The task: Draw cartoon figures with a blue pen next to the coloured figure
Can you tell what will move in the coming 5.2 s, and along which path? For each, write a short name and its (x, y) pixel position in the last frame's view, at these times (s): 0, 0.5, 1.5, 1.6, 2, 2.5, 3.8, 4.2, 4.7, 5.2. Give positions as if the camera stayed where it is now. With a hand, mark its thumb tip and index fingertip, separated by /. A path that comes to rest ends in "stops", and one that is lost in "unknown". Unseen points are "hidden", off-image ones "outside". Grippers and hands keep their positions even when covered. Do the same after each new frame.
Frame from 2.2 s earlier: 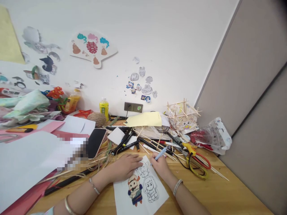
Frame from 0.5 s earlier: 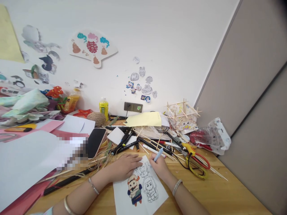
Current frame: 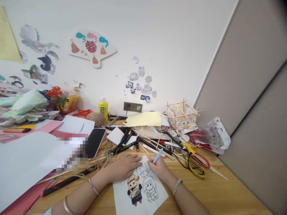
light blue pen: (157, 157) (158, 156) (159, 156) (159, 157) (157, 157) (164, 155) (168, 154) (162, 155) stops
white sheet with cartoon figures: (139, 188) (139, 189) (139, 189) (139, 189) (139, 188) (140, 184) (142, 158) (138, 147) (143, 151) (144, 153)
left hand: (134, 170)/(144, 166) (133, 170)/(144, 165) (133, 170)/(144, 166) (133, 170)/(144, 166) (133, 170)/(144, 165) (134, 167)/(141, 159) (133, 152)/(132, 150) (129, 144)/(126, 147) (129, 145)/(127, 142) (129, 148)/(128, 146)
right hand: (149, 162)/(153, 166) (150, 160)/(155, 164) (150, 157)/(154, 163) (148, 157)/(151, 163) (147, 158)/(149, 163) (154, 151)/(154, 156) (158, 145)/(156, 148) (153, 150)/(152, 149) (158, 148)/(156, 148) (162, 149)/(160, 145)

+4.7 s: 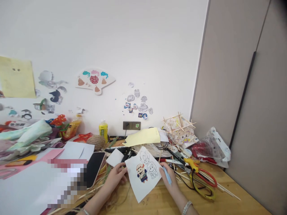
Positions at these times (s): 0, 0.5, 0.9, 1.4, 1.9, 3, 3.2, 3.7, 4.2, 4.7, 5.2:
light blue pen: (167, 175) (166, 176) (164, 180) (164, 181) (164, 182) (163, 188) (165, 185) (157, 194) (149, 203) (144, 210) (161, 193)
white sheet with cartoon figures: (144, 173) (146, 175) (146, 176) (146, 177) (146, 177) (151, 185) (152, 186) (153, 185) (153, 189) (147, 189) (147, 187)
left hand: (130, 167)/(127, 165) (129, 171)/(129, 169) (128, 172)/(130, 171) (129, 173)/(129, 172) (128, 173)/(130, 172) (128, 179)/(131, 174) (131, 182)/(133, 176) (131, 190)/(137, 182) (131, 188)/(133, 183) (129, 175)/(130, 178) unknown
right hand: (159, 167)/(158, 168) (164, 169)/(161, 164) (162, 170)/(159, 166) (162, 171)/(158, 167) (162, 171)/(158, 167) (152, 178)/(149, 179) (153, 172)/(152, 175) unknown

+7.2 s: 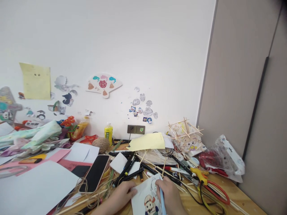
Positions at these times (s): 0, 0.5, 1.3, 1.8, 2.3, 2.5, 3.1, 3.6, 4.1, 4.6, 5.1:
light blue pen: (162, 201) (172, 184) (175, 185) (177, 186) (176, 185) (177, 185) (176, 184) (176, 186) (177, 190) (160, 204) (161, 203)
white sheet with cartoon figures: (151, 202) (152, 196) (156, 195) (155, 190) (152, 186) (153, 184) (151, 180) (149, 190) (149, 192) (150, 193) (150, 190)
left hand: (136, 191)/(134, 196) (136, 177)/(138, 181) (142, 206)/(141, 204) (139, 195)/(140, 192) (136, 185)/(132, 193) (136, 182)/(133, 190) (135, 179)/(131, 185) (137, 180)/(138, 182) unknown
right hand: (161, 187)/(156, 190) (164, 176)/(161, 177) unknown

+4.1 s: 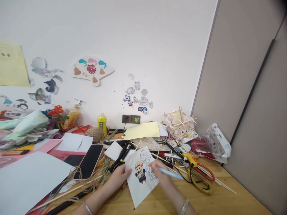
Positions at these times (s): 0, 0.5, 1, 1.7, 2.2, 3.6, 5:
light blue pen: (169, 173) (153, 185) (154, 184) (155, 186) (155, 187) (155, 184) (164, 177)
right hand: (152, 164)/(149, 169) (137, 194)/(140, 197) (138, 193)/(138, 199) (138, 193)/(138, 198) (138, 193)/(139, 199) (139, 193)/(139, 199) (142, 177)/(145, 185)

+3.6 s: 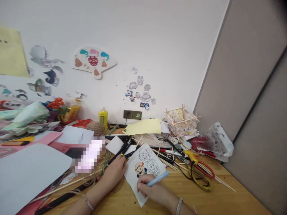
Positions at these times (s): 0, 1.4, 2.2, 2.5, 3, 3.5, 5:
light blue pen: (157, 180) (166, 173) (167, 172) (156, 166) (151, 162) (149, 163) (150, 164)
white sheet with cartoon figures: (144, 173) (145, 173) (149, 187) (151, 189) stops
left hand: (124, 164)/(126, 166) (129, 166)/(134, 163) (132, 178)/(134, 178) (135, 177)/(135, 176) (132, 176)/(134, 176) (131, 176)/(130, 179) (128, 170)/(127, 175)
right hand: (140, 187)/(139, 193) (144, 172)/(146, 180) (144, 173)/(149, 175) (137, 174)/(144, 174) (139, 171)/(143, 171) (138, 173)/(140, 173) (138, 172)/(141, 173)

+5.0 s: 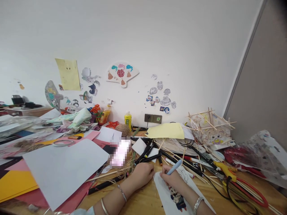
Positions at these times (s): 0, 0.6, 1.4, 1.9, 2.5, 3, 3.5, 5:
left hand: (152, 170)/(151, 174) (155, 176)/(153, 176) (154, 175)/(153, 175) (154, 176)/(153, 177) (154, 175)/(153, 176) stops

